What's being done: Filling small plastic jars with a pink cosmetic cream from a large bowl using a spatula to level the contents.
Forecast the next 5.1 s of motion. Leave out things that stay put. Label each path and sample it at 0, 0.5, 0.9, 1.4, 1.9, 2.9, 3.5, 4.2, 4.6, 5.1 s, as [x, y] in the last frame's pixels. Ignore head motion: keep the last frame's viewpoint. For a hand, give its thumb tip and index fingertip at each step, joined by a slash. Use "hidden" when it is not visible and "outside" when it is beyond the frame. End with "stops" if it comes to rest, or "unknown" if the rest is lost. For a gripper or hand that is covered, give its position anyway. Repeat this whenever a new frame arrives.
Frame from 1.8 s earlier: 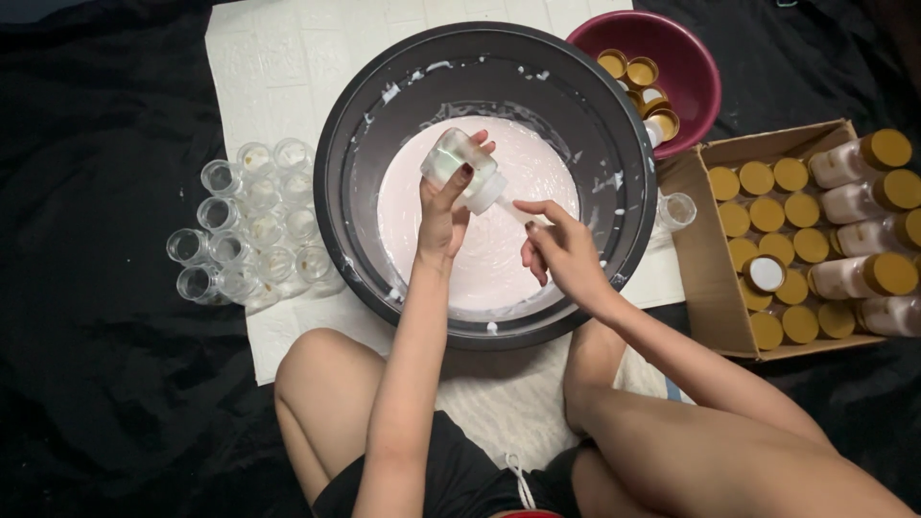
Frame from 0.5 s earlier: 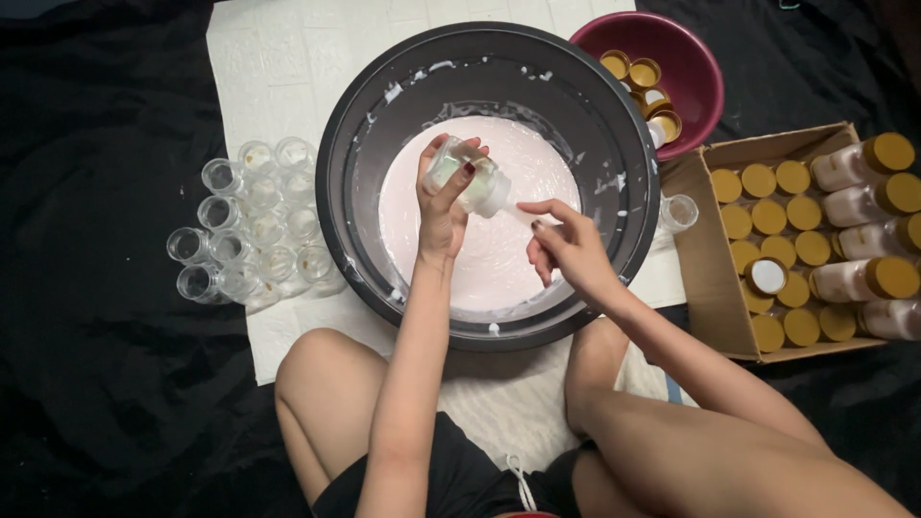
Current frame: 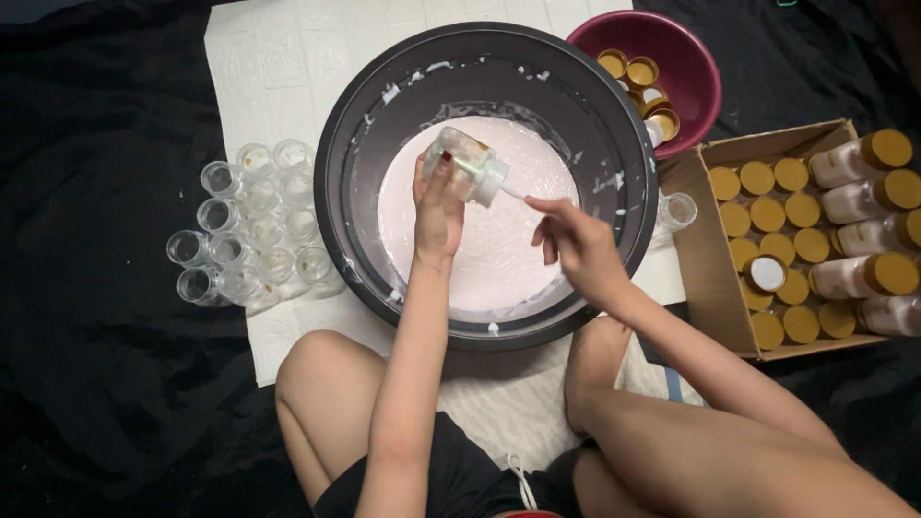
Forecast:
small clear plastic jar: [465, 164] [471, 167] [463, 174] [469, 164] [471, 177] [435, 166] [441, 165] stops
green spatula with clear handle: [504, 187] [507, 183] [502, 203] [508, 174] [504, 208] [555, 217] [542, 212] [512, 173] [530, 208] [551, 225]
left hand: [445, 158]/[440, 145] [457, 163]/[451, 129] [474, 164]/[445, 138] [458, 160]/[452, 132] [464, 167]/[452, 131] [404, 156]/[414, 140] [413, 151]/[428, 140] [428, 154]/[437, 143] [417, 152]/[429, 139] [426, 153]/[436, 136]
right hand: [555, 226]/[526, 200] [546, 225]/[521, 192] [544, 220]/[525, 200] [553, 208]/[516, 182] [545, 220]/[524, 207] [600, 237]/[581, 234] [596, 239]/[572, 236] [568, 190]/[544, 177] [582, 215]/[563, 207] [593, 246]/[566, 234]

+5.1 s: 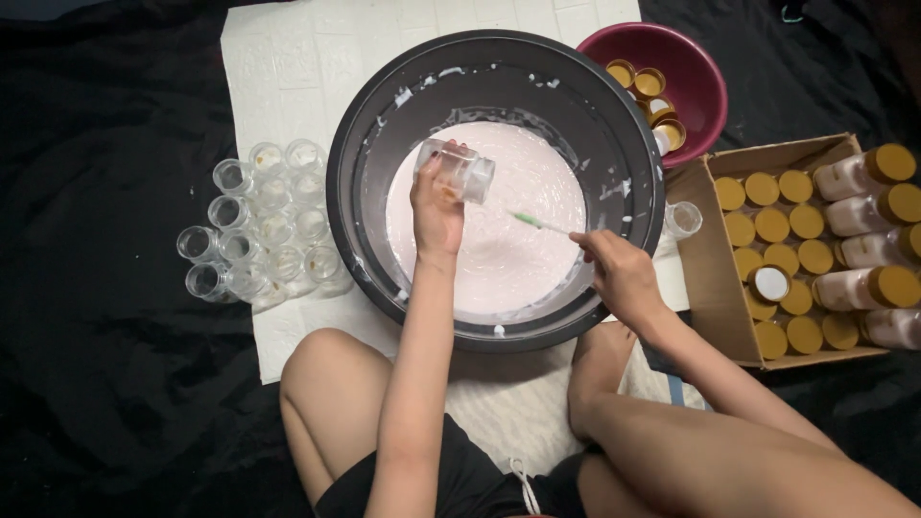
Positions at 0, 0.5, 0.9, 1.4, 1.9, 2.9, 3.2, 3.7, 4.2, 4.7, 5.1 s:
small clear plastic jar: [455, 170] [475, 176] [454, 167] [450, 169] [461, 174] [450, 169] [463, 172] [465, 172] [457, 175] [474, 160] [465, 173]
green spatula with clear handle: [557, 230] [547, 186] [558, 203] [559, 223] [514, 187] [554, 216] [507, 204] [505, 175] [490, 199] [519, 181] [495, 211]
left hand: [434, 157]/[444, 141] [461, 159]/[451, 137] [434, 153]/[433, 138] [415, 154]/[430, 144] [434, 156]/[450, 148] [410, 154]/[425, 149] [422, 152]/[446, 147] [457, 164]/[460, 145] [451, 161]/[448, 146] [458, 170]/[457, 144] [466, 166]/[465, 142]
right hand: [598, 251]/[573, 239] [592, 207]/[569, 198] [615, 227]/[591, 215] [601, 240]/[580, 241] [568, 204]/[535, 194] [615, 249]/[580, 233] [555, 231]/[523, 224] [550, 190]/[517, 178] [539, 213]/[521, 204] [544, 203]/[535, 185] [522, 224]/[513, 220]

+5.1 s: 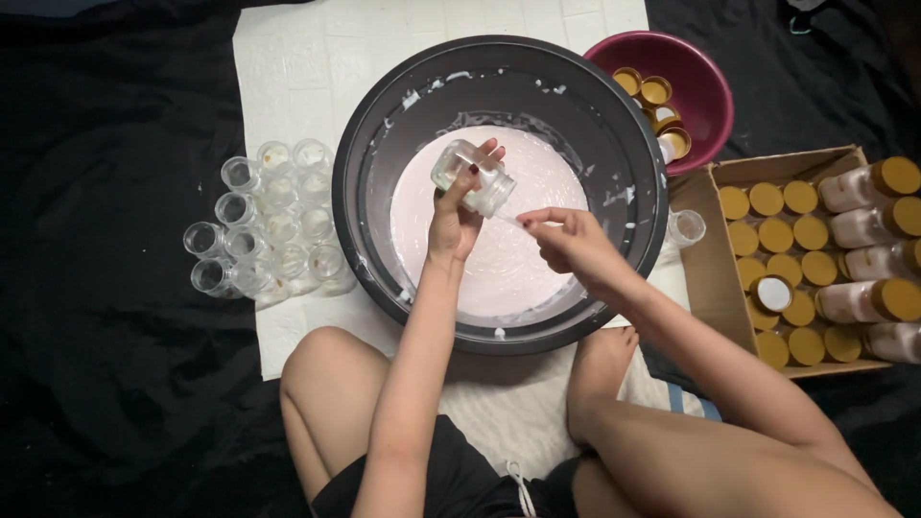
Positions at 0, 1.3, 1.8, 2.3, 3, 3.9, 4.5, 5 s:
small clear plastic jar: [473, 177] [482, 164] [475, 179] [495, 152] [485, 178] stops
green spatula with clear handle: [502, 216] [528, 181] [501, 216] [541, 171] [515, 211] [505, 220] [526, 197] [521, 202]
left hand: [474, 170]/[475, 146] [477, 172]/[473, 150] [477, 171]/[480, 149] [497, 173]/[472, 127] [479, 176]/[478, 143] [472, 173]/[477, 145] [469, 175]/[487, 141] [479, 179]/[476, 164]
right hand: [529, 229]/[520, 225] [561, 191]/[565, 207] [526, 230]/[521, 224] [574, 181]/[569, 184] [545, 220]/[554, 228] [529, 229]/[525, 233] [547, 218]/[547, 217] [553, 211]/[573, 226]

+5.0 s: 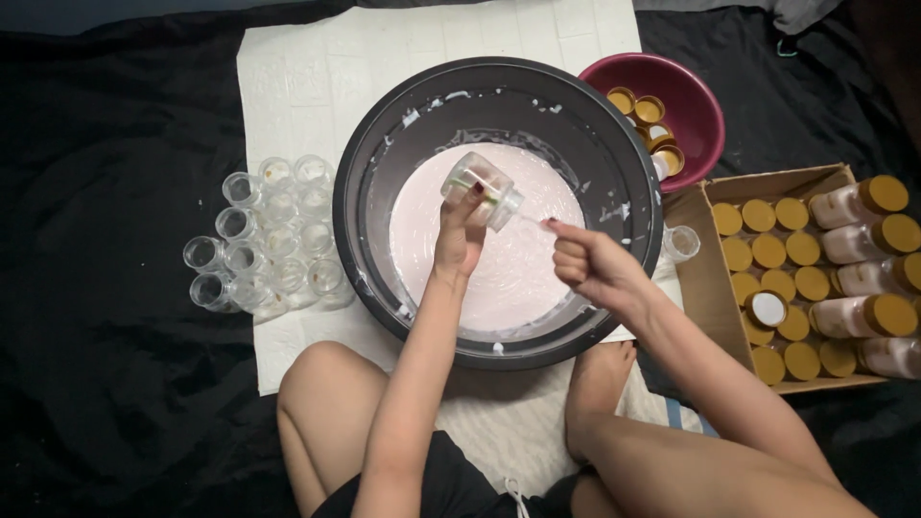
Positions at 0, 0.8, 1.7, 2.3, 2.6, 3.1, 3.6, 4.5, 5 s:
small clear plastic jar: [481, 190] [480, 194] [436, 186] [470, 195] [473, 195] [452, 186] [471, 184] [479, 194] [488, 199]
green spatula with clear handle: [518, 214] [507, 235] [555, 247] [511, 226] [518, 204] [537, 227] [556, 209] [529, 230] [521, 210]
left hand: [477, 192]/[474, 177] [482, 188]/[484, 170] [386, 173]/[423, 170] [436, 168]/[462, 171] [450, 167]/[469, 174] [423, 165]/[445, 165] [465, 171]/[443, 162] [458, 170]/[471, 176] [469, 171]/[486, 190]
right hand: [549, 223]/[569, 238] [531, 237]/[531, 252] [596, 274]/[577, 263] [538, 237]/[517, 236] [557, 212]/[532, 205] [581, 237]/[563, 227] [597, 236]/[567, 220] [569, 242]/[539, 242] [546, 219]/[529, 217]

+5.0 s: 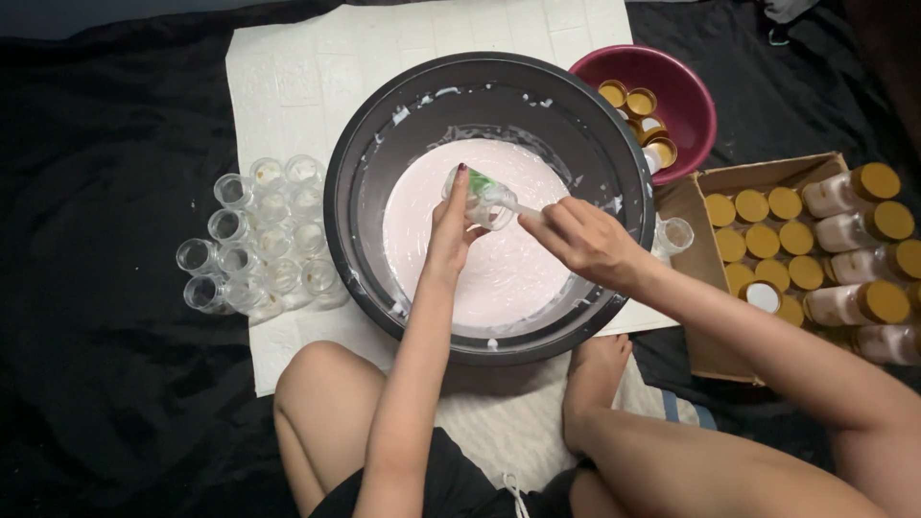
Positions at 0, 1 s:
left hand: [461, 169]/[479, 188] [467, 185]/[462, 172]
right hand: [537, 215]/[521, 213] [560, 217]/[532, 194]

